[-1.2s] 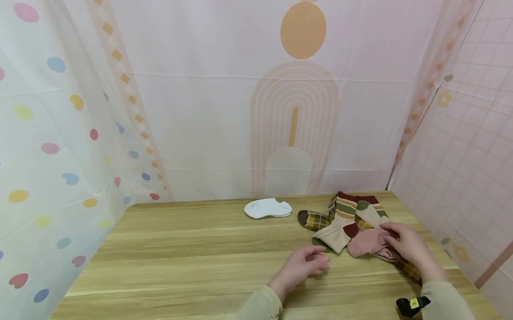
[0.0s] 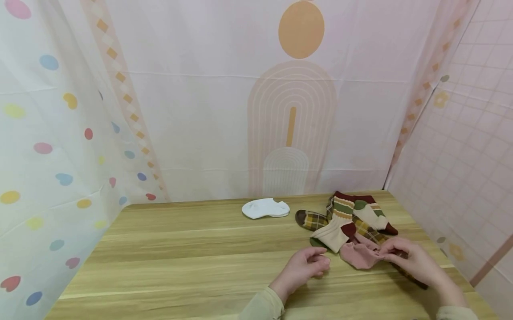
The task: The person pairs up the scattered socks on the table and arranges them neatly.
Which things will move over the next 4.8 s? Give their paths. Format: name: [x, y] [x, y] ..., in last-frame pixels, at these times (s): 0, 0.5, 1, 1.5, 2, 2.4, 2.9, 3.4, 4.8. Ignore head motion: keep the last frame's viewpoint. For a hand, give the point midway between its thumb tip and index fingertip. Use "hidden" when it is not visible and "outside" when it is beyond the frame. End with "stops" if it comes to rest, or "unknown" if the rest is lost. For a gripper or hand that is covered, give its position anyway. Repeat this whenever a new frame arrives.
pink ankle sock: [362, 256] [355, 263] [356, 264] [356, 265] [356, 266] [355, 270] [349, 259] [337, 247] [294, 247]
left hand: [315, 255] [316, 250] [325, 248] [329, 251] [333, 250] [331, 261] [323, 254] [310, 244] [267, 241]
right hand: [367, 255] [359, 268] [360, 273] [360, 277] [359, 277] [360, 277] [359, 260] [347, 245] [302, 243]

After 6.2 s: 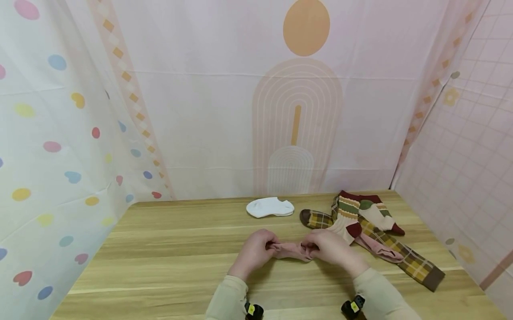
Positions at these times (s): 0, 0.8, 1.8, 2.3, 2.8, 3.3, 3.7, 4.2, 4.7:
pink ankle sock: [290, 251] [294, 245] [295, 236] [294, 237] [294, 236] [289, 231] [283, 225] [278, 220] [273, 218]
left hand: [266, 247] [263, 247] [264, 236] [270, 232] [269, 237] [257, 230] [249, 221] [243, 220] [236, 215]
right hand: [294, 248] [302, 234] [300, 220] [297, 219] [299, 217] [300, 217] [296, 216] [292, 212] [288, 213]

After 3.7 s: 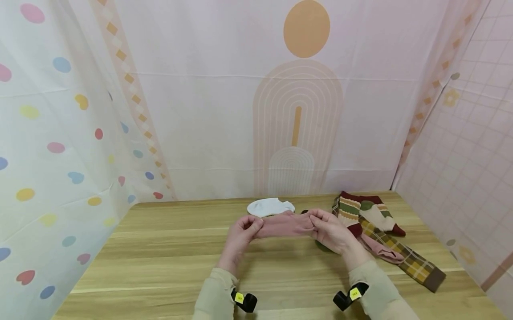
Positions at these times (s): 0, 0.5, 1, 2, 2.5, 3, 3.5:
pink ankle sock: [284, 225] [278, 220] [273, 219] [270, 223] [270, 230] stops
left hand: [250, 221] [243, 220] [237, 215] [240, 218] [240, 224] [241, 224] [237, 218]
right hand: [296, 216] [292, 212] [288, 213] [279, 215] [277, 222] [279, 224] [286, 218]

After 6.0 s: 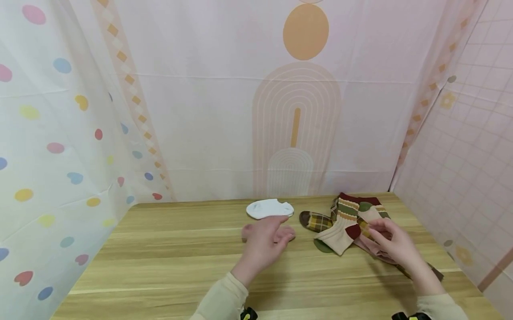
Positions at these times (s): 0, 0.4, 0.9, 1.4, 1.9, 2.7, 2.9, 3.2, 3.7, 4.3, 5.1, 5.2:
pink ankle sock: [374, 247] [374, 247] [374, 247] [369, 245] [369, 245] [376, 248] [378, 249] [379, 253] [364, 260] [348, 266] [336, 265] [336, 265]
left hand: [278, 226] [282, 231] [284, 234] [286, 237] [292, 239] [304, 246] [306, 248] [307, 248] [308, 249] [308, 249] [305, 254] [305, 254]
right hand: [355, 227] [361, 232] [359, 241] [358, 248] [358, 249] [367, 242] [369, 244] [373, 249] [359, 253] [342, 257] [327, 256] [326, 254]

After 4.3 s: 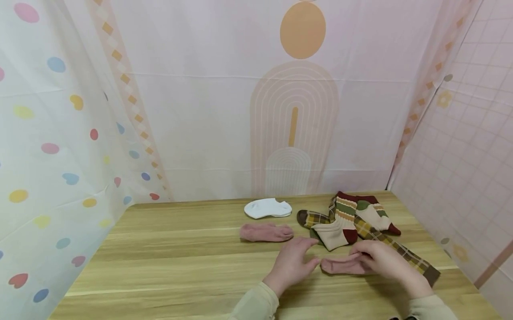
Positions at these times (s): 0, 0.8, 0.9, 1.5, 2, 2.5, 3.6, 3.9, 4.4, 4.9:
pink ankle sock: [346, 265] [335, 264] [335, 264] [337, 263] [337, 262] [337, 263] [333, 249] [329, 246] [322, 241] [314, 238]
left hand: [306, 248] [304, 253] [304, 253] [303, 252] [304, 255] [303, 259] [298, 247] [294, 242] [285, 238] [276, 234]
right hand: [340, 256] [325, 255] [325, 253] [339, 248] [342, 256] [344, 258] [342, 239] [340, 237] [335, 235] [328, 233]

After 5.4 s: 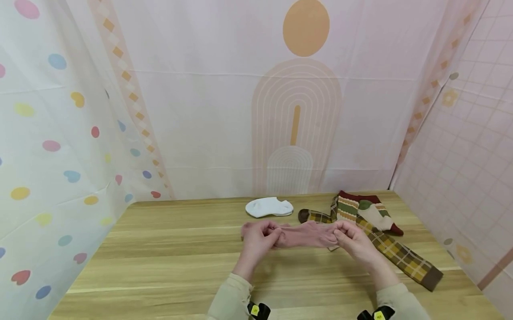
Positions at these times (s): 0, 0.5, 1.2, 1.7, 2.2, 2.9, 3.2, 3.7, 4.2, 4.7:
pink ankle sock: [305, 236] [293, 231] [282, 228] [275, 229] [272, 227] [271, 230] stops
left hand: [269, 230] [257, 225] [248, 223] [243, 222] [241, 221] [238, 223] [234, 222] [240, 222] [250, 241] [251, 247]
right hand: [319, 231] [306, 227] [292, 223] [287, 224] [281, 222] [278, 224] [279, 225] [279, 222] [266, 236] [268, 243]

